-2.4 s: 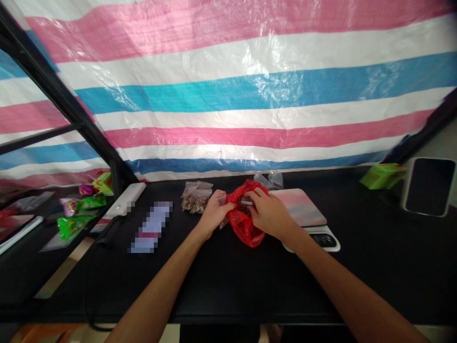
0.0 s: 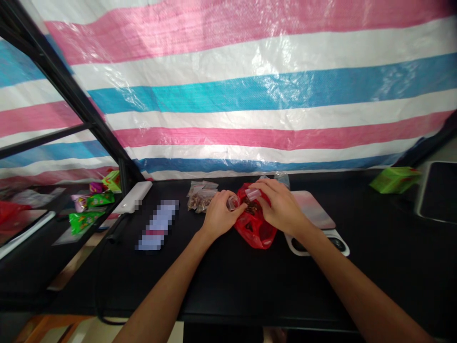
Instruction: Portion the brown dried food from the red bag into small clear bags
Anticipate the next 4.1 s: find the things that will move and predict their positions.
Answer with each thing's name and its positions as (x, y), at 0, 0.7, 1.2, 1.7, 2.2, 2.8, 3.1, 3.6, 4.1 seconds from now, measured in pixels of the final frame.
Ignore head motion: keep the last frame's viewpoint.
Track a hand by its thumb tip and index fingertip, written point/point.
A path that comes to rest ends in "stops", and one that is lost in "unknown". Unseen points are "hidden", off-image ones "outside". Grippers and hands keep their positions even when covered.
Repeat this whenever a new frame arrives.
red plastic bag of brown dried food: (254, 221) (253, 220) (255, 219) (254, 218) (255, 224) (255, 224) (253, 219) (252, 213) (254, 202)
small clear zip bag: (232, 203) (229, 202) (229, 201) (227, 199) (235, 206) (231, 202) (230, 202) (226, 199) (222, 197)
small clear plastic scoop cup: (253, 194) (253, 204) (253, 203) (252, 198) (242, 203) (254, 192) (252, 204) (257, 203) (266, 191)
left hand: (246, 205)/(238, 204) (246, 207)/(237, 202) (248, 206)/(239, 202) (240, 201)/(234, 197) (243, 208)/(242, 202) (241, 204)/(237, 200) (239, 209)/(236, 203) (238, 204)/(233, 199) (235, 195)/(227, 198)
right hand: (260, 197)/(248, 190) (259, 208)/(254, 203) (258, 206)/(253, 201) (257, 200)/(247, 195) (251, 207)/(235, 201) (259, 195)/(250, 186) (258, 206)/(249, 200) (267, 209)/(256, 203) (275, 197)/(264, 183)

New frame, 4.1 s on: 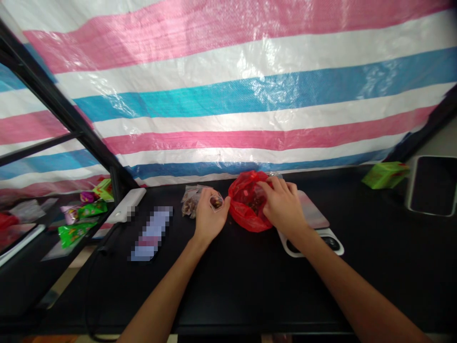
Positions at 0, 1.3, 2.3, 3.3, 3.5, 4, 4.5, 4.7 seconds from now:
small clear zip bag: (216, 201) (229, 209) (230, 212) (215, 206) (217, 208) (224, 216) (222, 215) (209, 199)
small clear plastic scoop cup: (260, 192) (252, 208) (258, 203) (254, 207) (253, 208) (248, 208) (248, 205) (248, 201)
left hand: (228, 198)/(220, 202) (240, 205)/(234, 206) (242, 208)/(232, 213) (225, 202)/(221, 203) (229, 204)/(227, 205) (232, 203)/(230, 205) (230, 202)/(225, 201) (224, 195)/(215, 196)
right hand: (268, 198)/(257, 184) (256, 211)/(245, 206) (265, 206)/(256, 199) (264, 216)/(255, 205) (259, 214)/(249, 205) (251, 214)/(246, 204) (248, 211)/(247, 202) (249, 205)/(246, 196)

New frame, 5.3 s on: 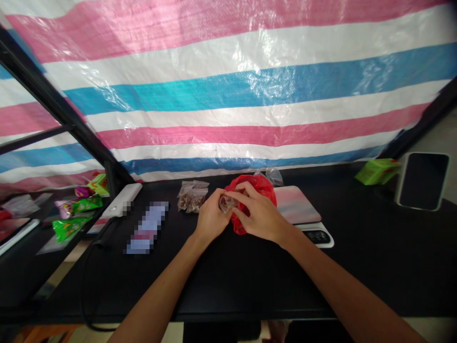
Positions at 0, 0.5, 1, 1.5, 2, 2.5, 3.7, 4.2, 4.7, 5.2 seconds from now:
red plastic bag of brown dried food: (253, 193) (253, 193) (253, 193) (253, 193) (253, 193) (253, 193) (253, 193) (253, 193) (233, 210) (229, 214)
small clear zip bag: (224, 204) (228, 208) (228, 209) (218, 199) (218, 200) (240, 189) (292, 204) (291, 201) (262, 190) (239, 195)
small clear plastic scoop cup: (231, 201) (231, 205) (233, 204) (248, 191) hidden hidden (239, 214) stops
left hand: (231, 208)/(231, 199) (238, 209)/(233, 200) (239, 210)/(234, 203) (229, 198)/(223, 196) (227, 196)/(223, 192) (223, 201)/(227, 184) (217, 195)/(221, 198) (221, 196)/(219, 195) (215, 193)/(212, 188) (214, 192)/(211, 187)
right hand: (237, 208)/(225, 194) (238, 209)/(223, 200) (233, 209)/(227, 199) (253, 194)/(244, 186) (234, 216)/(228, 190) (241, 197)/(238, 175) (331, 197)/(331, 189) (292, 206)/(289, 186) (257, 197)/(250, 183) (234, 200)/(226, 190)

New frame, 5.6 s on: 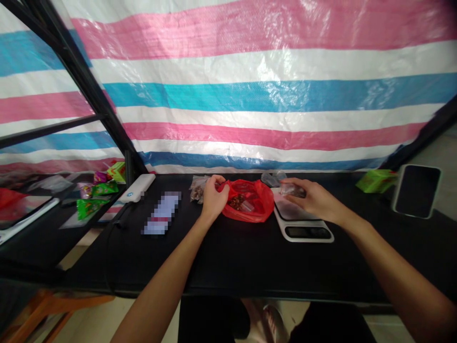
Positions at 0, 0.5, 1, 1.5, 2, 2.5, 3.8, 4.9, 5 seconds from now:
small clear zip bag: (291, 191) (299, 204) (299, 204) (299, 204) (291, 188) (216, 184) (226, 190) stops
small clear plastic scoop cup: (247, 206) (247, 206) (247, 206) (247, 206) (247, 206) (245, 199) (246, 199) (251, 184) (248, 193)
left hand: (225, 186)/(225, 183) (221, 187)/(226, 187) (225, 188)/(234, 187) (226, 184)/(231, 184) (244, 193)/(249, 195) (228, 174)/(226, 179) (232, 191)/(232, 188) (241, 190)/(237, 188) (237, 186)/(234, 185)
right hand: (283, 196)/(277, 183) (329, 190)/(326, 185) (338, 195)/(332, 191) (325, 198)/(321, 192) (286, 190)/(289, 172) (242, 200)/(244, 198) (246, 200)/(241, 195) (252, 188)/(247, 182) (248, 194)/(245, 189)

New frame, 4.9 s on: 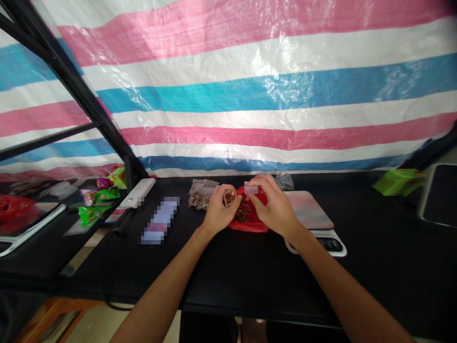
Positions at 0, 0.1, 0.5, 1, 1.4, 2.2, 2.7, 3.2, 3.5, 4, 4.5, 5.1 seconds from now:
small clear zip bag: (229, 197) (225, 197) (237, 202) (296, 202) (298, 208) (298, 208) (298, 205) (263, 207) (256, 208) (266, 206) (266, 205) (296, 204)
small clear plastic scoop cup: (251, 189) (248, 198) (247, 201) stops
left hand: (239, 196)/(235, 194) (234, 192)/(232, 190) (233, 193)/(238, 190) (234, 192)/(238, 190) (233, 193)/(237, 192) (231, 190)/(237, 190) (229, 190)/(234, 189) (228, 189)/(231, 186) (228, 189)/(232, 186) (227, 189)/(232, 188) (226, 189)/(232, 187) (232, 194)/(234, 189)
right hand: (251, 194)/(245, 188) (247, 201)/(243, 195) (233, 215)/(233, 194) (293, 205)/(285, 198) (314, 186)/(308, 180) (315, 186)/(306, 188) (292, 211)/(287, 199) (262, 211)/(257, 203) (254, 214)/(246, 202) (261, 209)/(254, 197) (262, 208)/(255, 194) (306, 192)/(305, 179)

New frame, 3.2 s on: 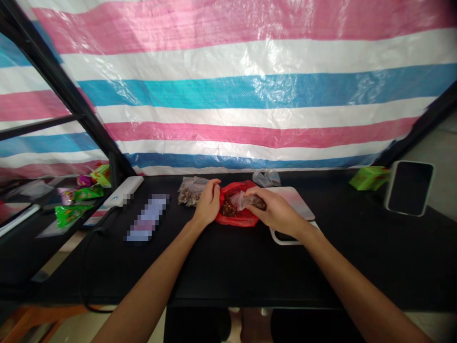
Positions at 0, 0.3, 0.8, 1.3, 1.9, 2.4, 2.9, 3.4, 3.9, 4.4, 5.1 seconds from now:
small clear zip bag: (251, 201) (244, 203) (254, 201) (254, 199) (282, 198) (282, 198) (282, 198) (256, 187) (239, 197) (235, 199) (239, 197)
left hand: (218, 185)/(221, 182) (218, 186)/(222, 182) (217, 185)/(222, 184) (216, 185)/(222, 184) (222, 190)/(224, 185) (221, 191)/(223, 185) (220, 191)/(223, 186) (238, 200)/(237, 187) (231, 194)/(241, 191) (228, 190)/(234, 189) (234, 193)/(234, 191)
right hand: (250, 206)/(245, 198) (242, 209)/(236, 198) (250, 204)/(243, 193) (250, 203)/(244, 189) (291, 186)/(290, 175) (302, 180)/(292, 181) (287, 192)/(282, 178) (252, 189)/(251, 172) (241, 193)/(241, 173) (239, 192)/(240, 178) (243, 189)/(244, 175)

